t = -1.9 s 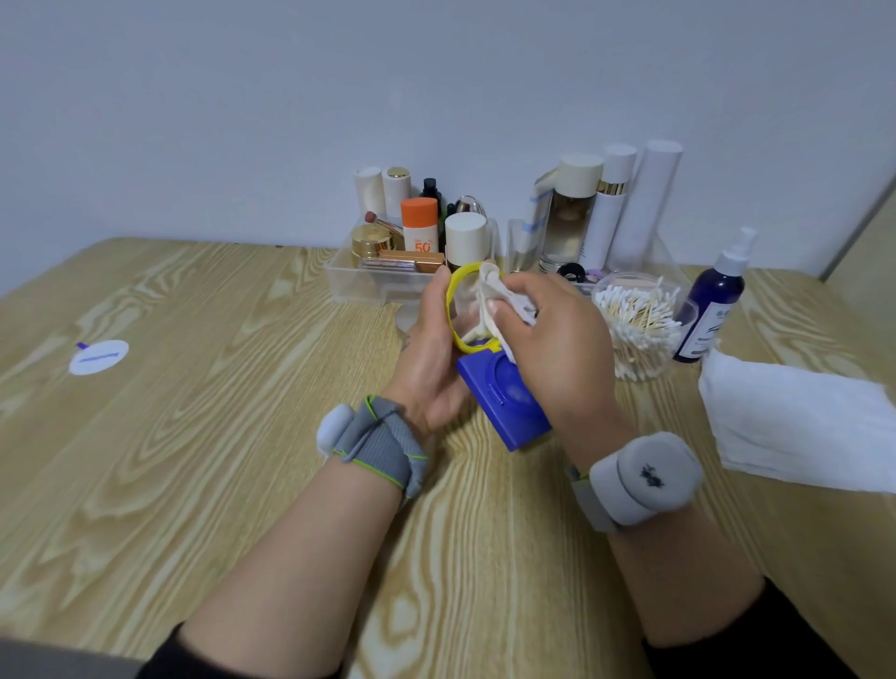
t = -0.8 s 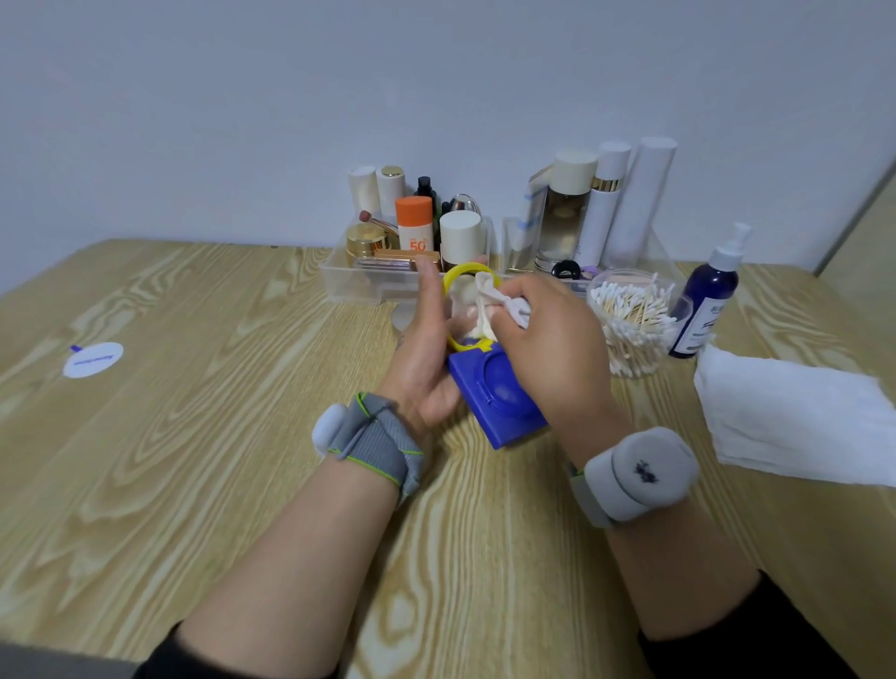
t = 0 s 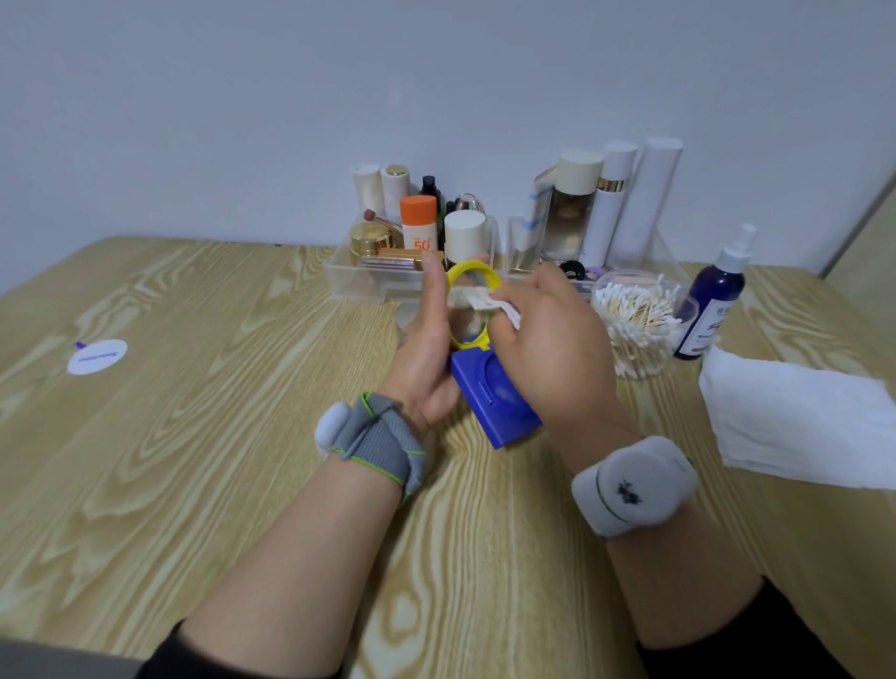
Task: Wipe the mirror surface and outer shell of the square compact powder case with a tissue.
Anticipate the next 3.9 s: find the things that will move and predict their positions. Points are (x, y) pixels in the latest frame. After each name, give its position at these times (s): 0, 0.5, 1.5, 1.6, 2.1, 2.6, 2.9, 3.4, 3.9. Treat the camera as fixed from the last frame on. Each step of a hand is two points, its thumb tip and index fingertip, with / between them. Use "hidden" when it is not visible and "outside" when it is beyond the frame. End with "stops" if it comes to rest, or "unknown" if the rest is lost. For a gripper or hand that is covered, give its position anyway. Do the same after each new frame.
blue square compact with yellow mirror lid: (491, 389) (477, 390) (483, 351) (487, 351) (480, 341) (469, 359) (463, 354) (468, 348) (471, 357)
crumpled white tissue: (494, 305) (474, 329) (531, 293) (534, 293) (544, 268) (500, 329) (490, 326) (504, 304) (469, 314)
left hand: (432, 260)/(507, 275) (415, 256)/(496, 268) (441, 247)/(505, 278) (466, 266)/(508, 287) (451, 299)/(475, 282) (471, 293)/(496, 284) (463, 284)/(489, 275) (448, 275)/(483, 276) (449, 264)/(482, 286)
right hand: (508, 309)/(498, 291) (466, 322)/(453, 325) (533, 297)/(531, 294) (535, 296)/(532, 293) (562, 266)/(552, 269) (515, 297)/(532, 259) (504, 304)/(501, 291) (483, 306)/(491, 284) (478, 312)/(456, 309)

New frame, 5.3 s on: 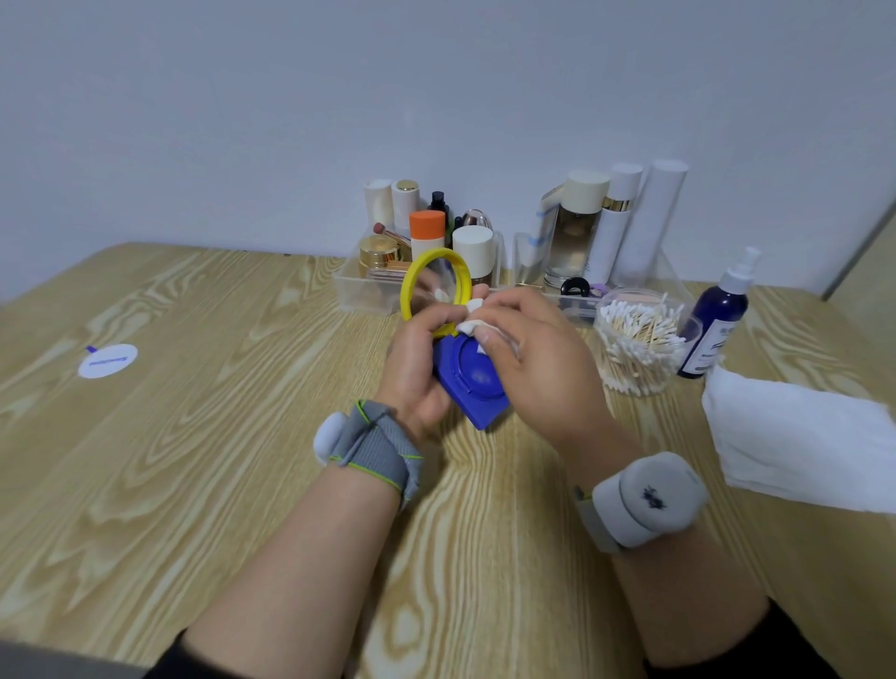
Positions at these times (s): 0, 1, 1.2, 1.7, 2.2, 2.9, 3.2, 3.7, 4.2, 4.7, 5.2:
blue square compact with yellow mirror lid: (473, 370) (449, 342) (444, 338) (429, 333) (427, 333) (429, 332) (430, 340) (433, 337) (437, 342) (441, 346) (441, 350)
crumpled white tissue: (476, 325) (497, 322) (498, 334) (481, 367) (470, 373) (483, 367) (468, 354) (492, 338) (478, 345) (472, 336) (469, 334)
left hand: (471, 315)/(491, 294) (419, 283)/(441, 269) (409, 280)/(429, 268) (387, 279)/(378, 281) (371, 277)/(367, 283) (372, 267)/(405, 275) (438, 261)/(435, 271) (384, 258)/(420, 278) (400, 265)/(425, 280) (408, 267)/(439, 280) (417, 265)/(445, 277)
right hand: (485, 323)/(466, 319) (502, 321)/(484, 310) (495, 325)/(481, 316) (462, 359)/(467, 369) (451, 371)/(451, 375) (462, 365)/(462, 368) (451, 337)/(437, 328) (473, 332)/(460, 330) (476, 346)/(455, 341) (483, 342)/(458, 331) (479, 343)/(453, 329)

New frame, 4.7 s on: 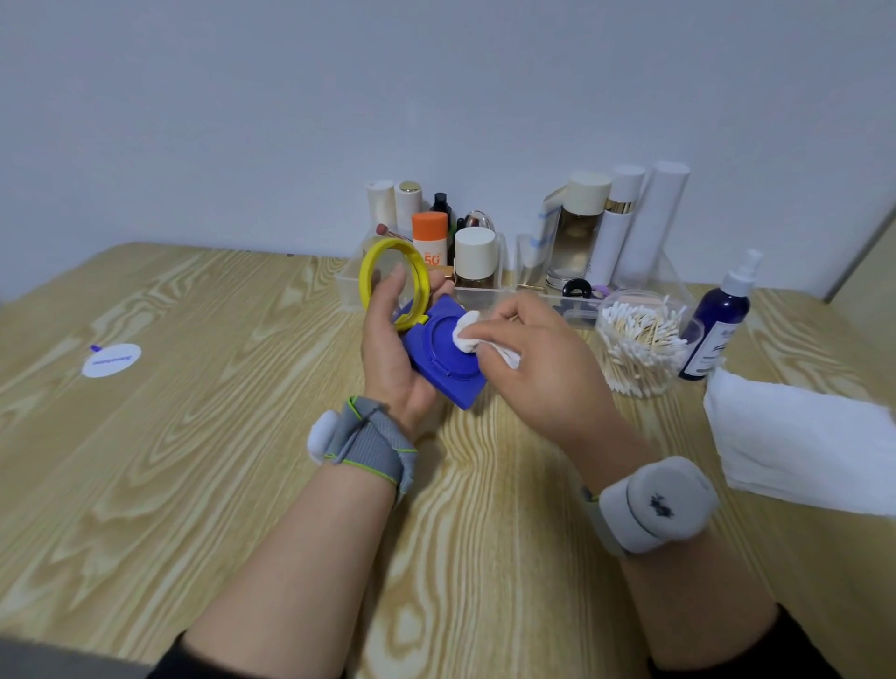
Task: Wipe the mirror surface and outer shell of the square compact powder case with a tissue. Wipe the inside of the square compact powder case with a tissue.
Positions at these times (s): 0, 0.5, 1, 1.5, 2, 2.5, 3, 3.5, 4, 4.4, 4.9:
blue square compact with yellow mirror lid: (444, 347) (444, 350) (451, 348) (443, 362) (436, 356) (448, 349) (439, 353) (444, 337) (449, 341) (440, 331) (427, 318)
crumpled white tissue: (475, 337) (472, 335) (484, 340) (460, 348) (469, 353) (488, 359) (473, 356) (511, 339) (512, 347) (504, 335) (474, 375)
left hand: (411, 268)/(443, 281) (420, 266)/(449, 278) (416, 271)/(443, 279) (422, 276)/(462, 289) (419, 274)/(460, 291) (425, 270)/(451, 281) (419, 273)/(445, 281) (390, 266)/(409, 274) (401, 271)/(423, 261) (390, 250)/(432, 276) (365, 258)/(439, 266)
right hand: (486, 343)/(461, 332) (481, 344)/(455, 330) (489, 341)/(468, 337) (476, 351)/(445, 349) (459, 357)/(442, 342) (489, 354)/(477, 355) (464, 350)/(438, 335) (525, 305)/(517, 318) (476, 336)/(489, 335) (472, 334)/(488, 330) (472, 378)/(466, 372)

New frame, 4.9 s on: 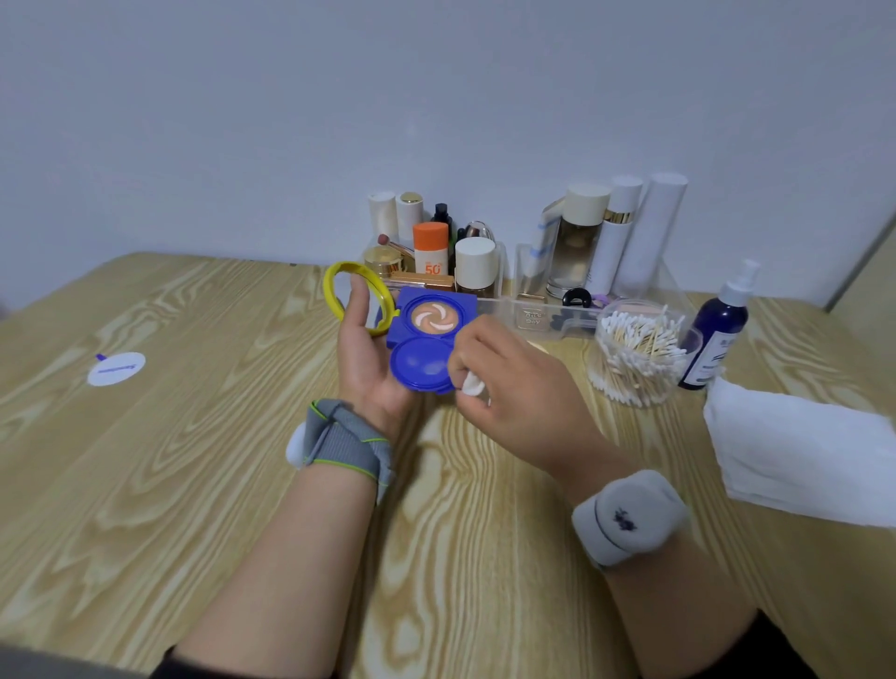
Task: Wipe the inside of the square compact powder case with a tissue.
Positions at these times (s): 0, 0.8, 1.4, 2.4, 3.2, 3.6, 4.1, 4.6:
blue square compact with yellow mirror lid: (428, 328) (455, 319) (427, 302) (420, 295) (426, 297) (434, 298) stops
crumpled white tissue: (475, 385) (527, 355) (527, 334) (483, 371) (488, 383) (489, 368) stops
left hand: (367, 269)/(440, 277) (435, 292)/(486, 300) (404, 284)/(449, 287) (398, 271)/(443, 273) (404, 267)/(449, 273) (423, 274)/(469, 282) (414, 273)/(474, 280) (401, 271)/(467, 280)
right hand: (472, 388)/(466, 382) (497, 336)/(493, 312) (520, 329)/(529, 310) (486, 357)/(489, 342) (480, 340)/(484, 336) (482, 346)/(468, 318) (478, 344)/(459, 319) (469, 347)/(451, 327)

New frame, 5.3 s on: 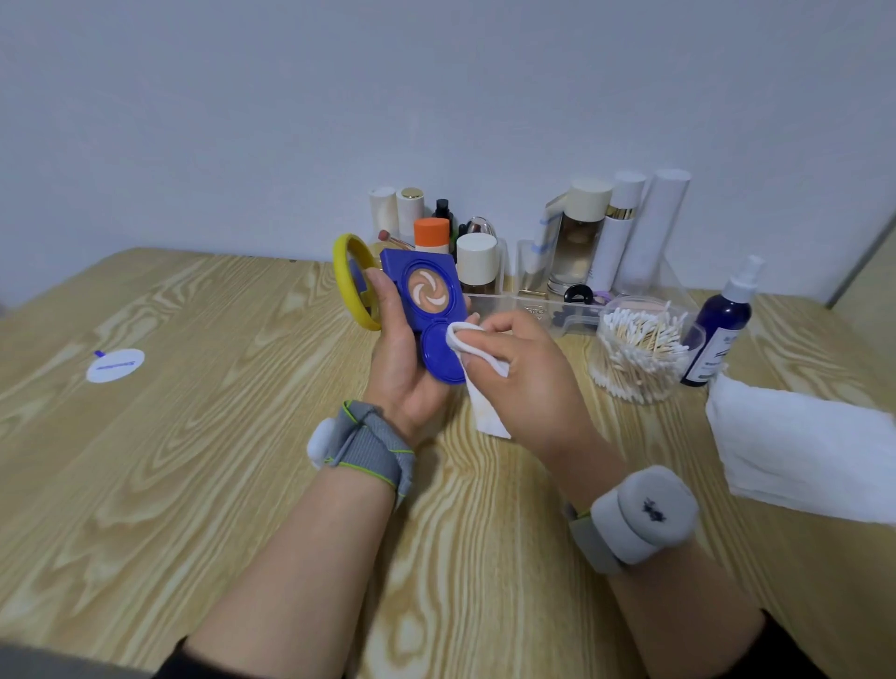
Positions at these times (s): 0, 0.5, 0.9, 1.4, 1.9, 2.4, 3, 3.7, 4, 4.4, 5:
blue square compact with yellow mirror lid: (426, 298) (424, 299) (412, 296) (416, 296) (445, 304) (430, 300) (424, 298) (419, 299) (434, 301) stops
crumpled white tissue: (480, 368) (481, 365) (461, 375) (495, 359) (482, 366) (477, 367) (485, 364) (464, 375) (488, 359) (481, 361) (495, 359)
left hand: (379, 267)/(452, 272) (375, 270)/(450, 268) (362, 268)/(444, 276) (362, 278)/(439, 274) (402, 276)/(472, 292) (376, 273)/(457, 283) (369, 273)/(444, 273) (368, 275)/(454, 282) (383, 271)/(462, 282) (397, 272)/(471, 290) (396, 271)/(468, 288)
right hand: (463, 350)/(447, 333) (464, 349)/(448, 333) (443, 373)/(417, 356) (480, 348)/(461, 333) (469, 346)/(455, 327) (461, 354)/(445, 336) (472, 355)/(452, 336) (451, 374)/(428, 357) (476, 347)/(461, 334) (467, 344)/(450, 329) (482, 348)/(465, 332)

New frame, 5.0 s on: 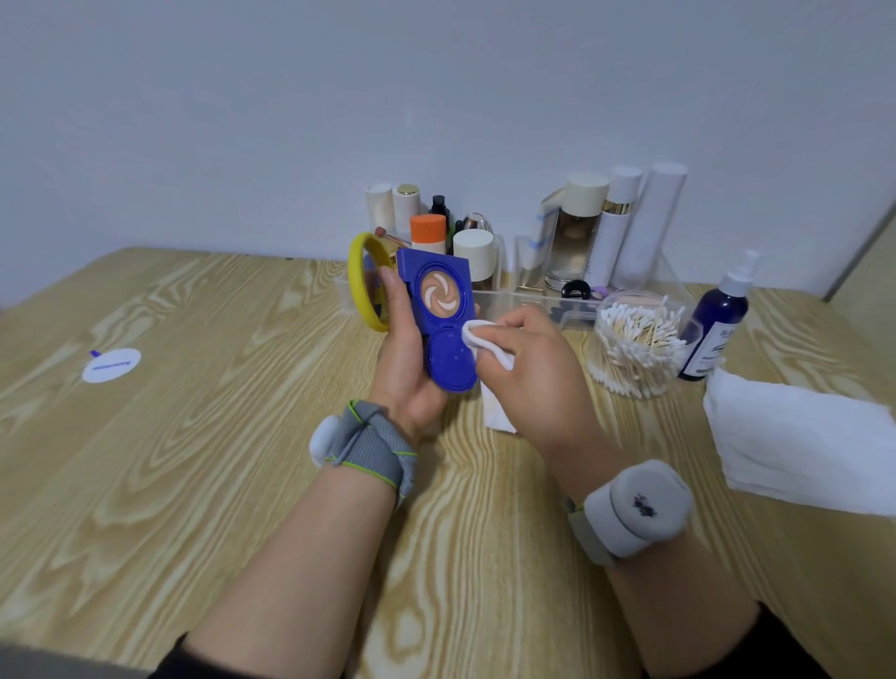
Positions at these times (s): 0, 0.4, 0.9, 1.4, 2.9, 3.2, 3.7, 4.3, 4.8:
blue square compact with yellow mirror lid: (437, 300) (440, 300) (444, 301) (443, 302) (439, 301) (435, 299) (419, 295) (398, 292) (393, 292)
crumpled white tissue: (491, 356) (472, 357) (489, 355) (474, 359) (470, 351) (488, 346) (470, 367) (528, 380) (476, 436)
left hand: (392, 268)/(464, 285) (398, 268)/(465, 291) (403, 268)/(471, 284) (409, 266)/(471, 286) (397, 274)/(465, 281) (391, 273)/(460, 275) (373, 274)/(436, 271) (356, 275)/(407, 267) (351, 273)/(401, 266)
right hand: (478, 345)/(461, 329) (460, 346)/(441, 329) (480, 346)/(464, 328) (464, 351)/(440, 329) (467, 353)/(444, 335) (488, 349)/(467, 331) (458, 370)/(446, 370) (525, 329)/(520, 344) (472, 385)/(458, 389)

